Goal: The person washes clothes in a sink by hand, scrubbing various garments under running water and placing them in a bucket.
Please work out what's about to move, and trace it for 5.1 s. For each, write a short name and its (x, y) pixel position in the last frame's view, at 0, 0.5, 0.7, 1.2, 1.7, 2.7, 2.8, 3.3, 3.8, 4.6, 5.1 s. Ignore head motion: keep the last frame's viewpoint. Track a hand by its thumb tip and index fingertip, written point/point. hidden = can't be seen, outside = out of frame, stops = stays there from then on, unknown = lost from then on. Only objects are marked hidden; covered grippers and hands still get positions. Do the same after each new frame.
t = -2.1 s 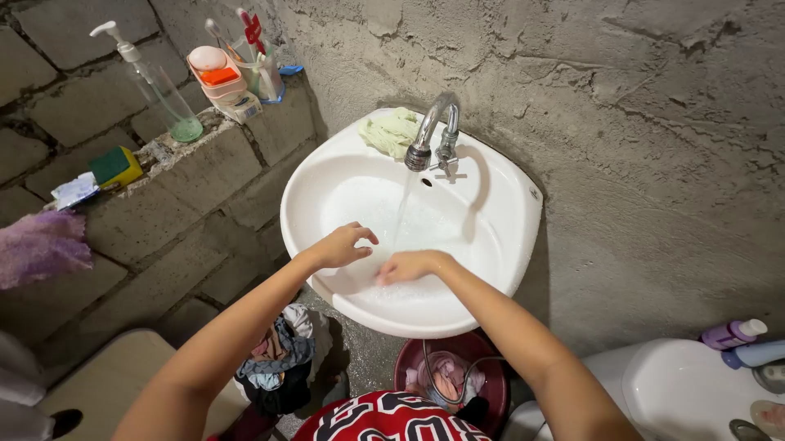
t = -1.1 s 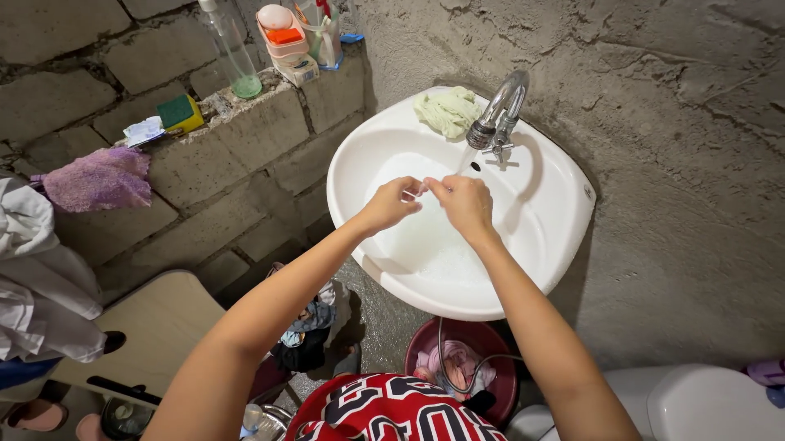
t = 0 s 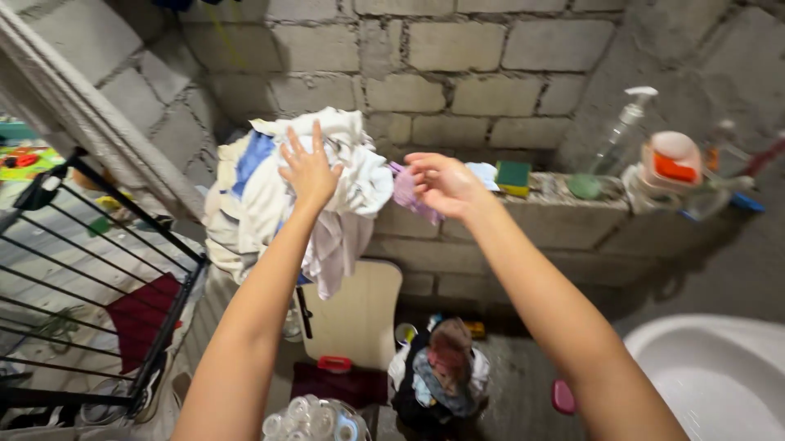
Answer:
white baby garment with colorful print: (337, 135) (272, 104) (275, 88) (450, 140) (577, 243) (734, 302) (752, 304) (669, 346) (663, 321) outside outside
white cloth with yellow trim: (316, 129) (239, 98) (238, 82) (396, 115) (562, 294) outside outside outside (684, 423) outside outside
left hand: (344, 166)/(321, 120) (273, 130)/(259, 99) (307, 150)/(284, 107) (419, 171)/(374, 94) (538, 218)/(514, 155) (651, 220)/(659, 229) (660, 214)/(668, 223) (630, 300)/(638, 297) (593, 340)/(594, 339) outside (687, 184)/(685, 194)
right hand: (419, 159)/(413, 157) (293, 91)/(316, 78) (284, 82)/(295, 59) (459, 109)/(437, 107) (584, 228)/(578, 205) outside outside (643, 377)/(655, 386) (636, 378)/(631, 370) (682, 371)/(711, 345) outside

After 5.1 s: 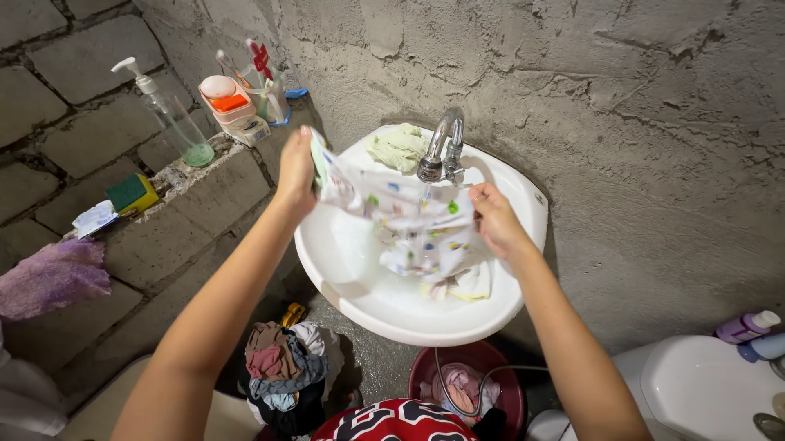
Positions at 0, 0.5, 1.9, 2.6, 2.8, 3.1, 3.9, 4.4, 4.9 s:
pale green cloth: (397, 147) (397, 147) (397, 147) (397, 147) (400, 144) (400, 158) (394, 218) (396, 212) (377, 217)
white baby garment with colorful print: (415, 224) (389, 247) (382, 231) (371, 241) stops
white cloth with yellow trim: (459, 285) (459, 285) (440, 261) (414, 269) stops
left hand: (306, 125)/(316, 132) (411, 289)/(408, 249) (408, 279)/(420, 277) (385, 183)/(388, 172) (379, 167)/(387, 140) (391, 186)/(392, 172) (400, 181)/(402, 175) (375, 189)/(372, 178) (396, 257)/(395, 240)
right hand: (472, 193)/(467, 195) (420, 287)/(418, 255) (448, 222)/(449, 210) (413, 231)/(420, 221) (399, 225)/(394, 223) (411, 207)/(408, 200) (400, 235)/(403, 225) (495, 220)/(488, 203) (423, 254)/(419, 253)

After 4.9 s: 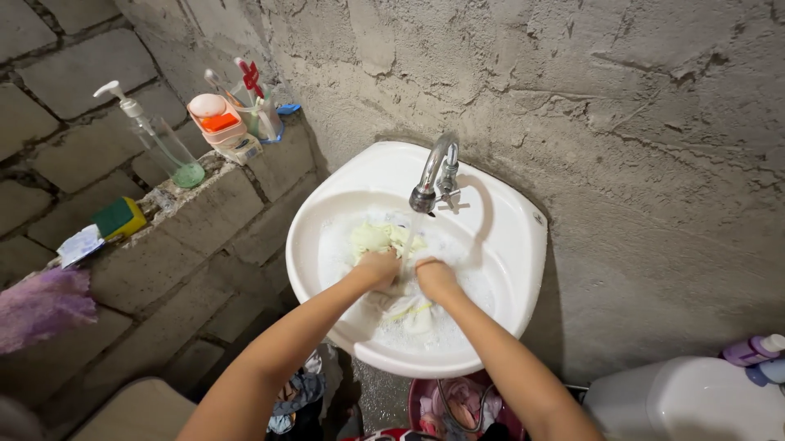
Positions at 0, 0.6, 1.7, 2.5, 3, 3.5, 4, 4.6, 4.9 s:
pale green cloth: (378, 240) (404, 242) (371, 223) (400, 274) (400, 274) (378, 254) (365, 266) (337, 275) (337, 275)
white cloth with yellow trim: (408, 314) (408, 314) (425, 304) (441, 290) (422, 303) (422, 303) (422, 303) (422, 303) hidden
left hand: (397, 279)/(396, 261) (378, 220)/(380, 202) (386, 263)/(381, 261) (373, 208)/(379, 200) (382, 266)/(390, 248) (378, 272)/(379, 265) (357, 208)/(354, 209) (364, 294)/(365, 286) (326, 348)/(334, 327)
right hand: (424, 274)/(421, 273) (449, 211)/(439, 213) (424, 293)/(428, 280) (415, 240)/(410, 222) (433, 211)/(434, 203) (440, 205)/(450, 198) (424, 259)/(426, 257) (390, 251)/(386, 233) (365, 298)/(357, 282)

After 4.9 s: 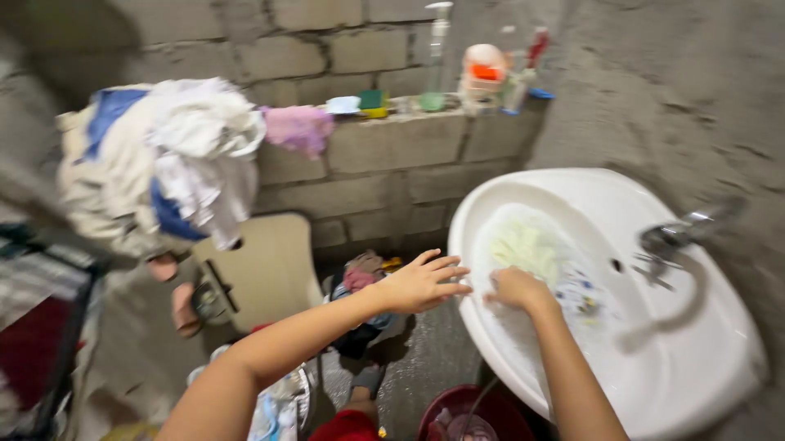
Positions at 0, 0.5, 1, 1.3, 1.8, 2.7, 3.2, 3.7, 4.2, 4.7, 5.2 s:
small white garment: (215, 120) (233, 129) (295, 142) (286, 125) (259, 84) (442, 179) (555, 270) (573, 270) (650, 346) stops
white shirt with dark green print: (206, 184) (206, 184) (206, 184) (225, 152) (197, 141) (393, 174) (527, 186) (516, 183) (553, 159) (561, 199) (527, 240)
left hand: (443, 299)/(461, 291) (271, 175)/(267, 146) (301, 200)/(302, 179) (240, 167)/(201, 114) (170, 109)/(148, 92) (389, 180)/(383, 138) (508, 178)/(506, 131) (491, 178)/(499, 138) (529, 133)/(534, 98) (555, 167)/(561, 144) (541, 287)/(532, 266)
right hand: (486, 291)/(488, 274) (357, 152)/(348, 149) (317, 153)/(308, 158) (315, 141)/(309, 144) (303, 131)/(303, 133) (469, 177)/(464, 166) (505, 304)/(521, 265) (521, 301)/(539, 285) (500, 291)/(534, 270) (494, 289)/(511, 263) (549, 269)/(557, 273)

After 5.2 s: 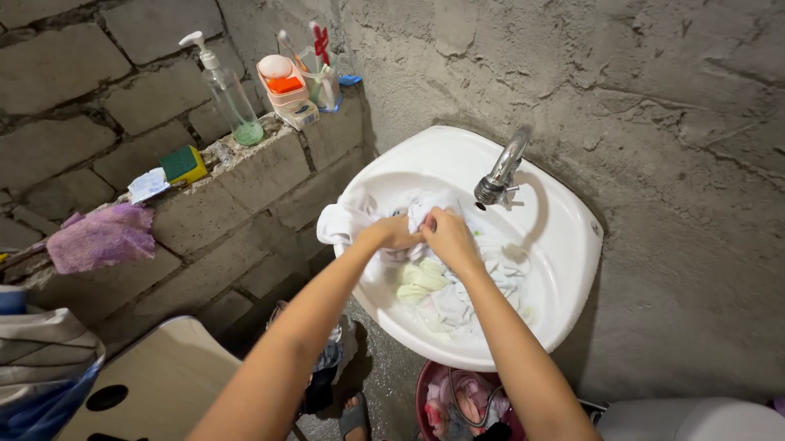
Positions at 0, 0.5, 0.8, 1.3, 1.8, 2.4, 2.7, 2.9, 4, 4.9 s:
pale green cloth: (421, 279) (421, 279) (421, 279) (421, 279) (421, 279) (421, 279) (417, 265) (417, 269) (407, 276) (448, 259)
white shirt with dark green print: (386, 220) (408, 231) (408, 211) (420, 214) (402, 239) (413, 231) (431, 224) (439, 226) (413, 224) (402, 252)
left hand: (429, 245)/(415, 229) (409, 258)/(409, 234) (410, 187)/(415, 169) (404, 188)/(399, 168) (409, 273)/(406, 260) (401, 248)/(408, 247) (407, 199)/(420, 188) (418, 196)/(429, 182) (404, 213)/(413, 193) (387, 269)/(393, 247)
right hand: (424, 228)/(431, 227) (438, 228)/(439, 224) (448, 212)/(450, 192) (491, 195)/(492, 189) (420, 242)/(426, 228) (439, 270)/(443, 241) (476, 223)/(490, 200) (500, 197)/(510, 182) (428, 273)/(452, 256) (467, 232)/(494, 186)

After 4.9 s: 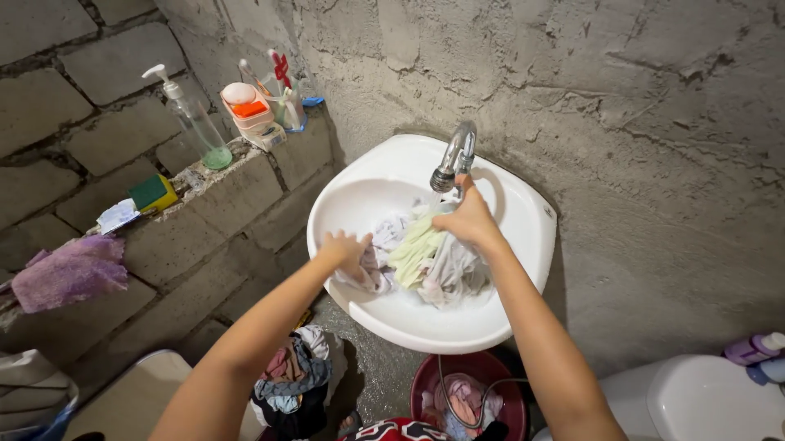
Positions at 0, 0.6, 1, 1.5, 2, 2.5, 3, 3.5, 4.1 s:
pale green cloth: (416, 249) (405, 278) (405, 278) (405, 278) (405, 278) (405, 278) (405, 279) (419, 277) (377, 288)
small white garment: (454, 263) (451, 271) (451, 271) (451, 271) (451, 271) (447, 267) (446, 257) (466, 245) (445, 279)
white shirt with dark green print: (378, 251) (385, 220) (391, 225) (398, 177) (373, 223) (388, 222) (380, 219) stops
left hand: (366, 270)/(370, 249) (393, 250)/(391, 241) (370, 243)/(371, 227) (341, 113)/(332, 124) (409, 246)/(403, 217) (385, 235)/(397, 210) (412, 266)/(410, 237) (416, 262)/(420, 234) (434, 305)/(426, 253)
right hand: (433, 223)/(454, 178) (405, 233)/(411, 205) (416, 231)/(430, 223) (474, 147)/(479, 142) (408, 246)/(415, 229) (419, 281)/(430, 245) (433, 265)/(436, 237) (463, 241)/(469, 218) (426, 275)/(435, 252)

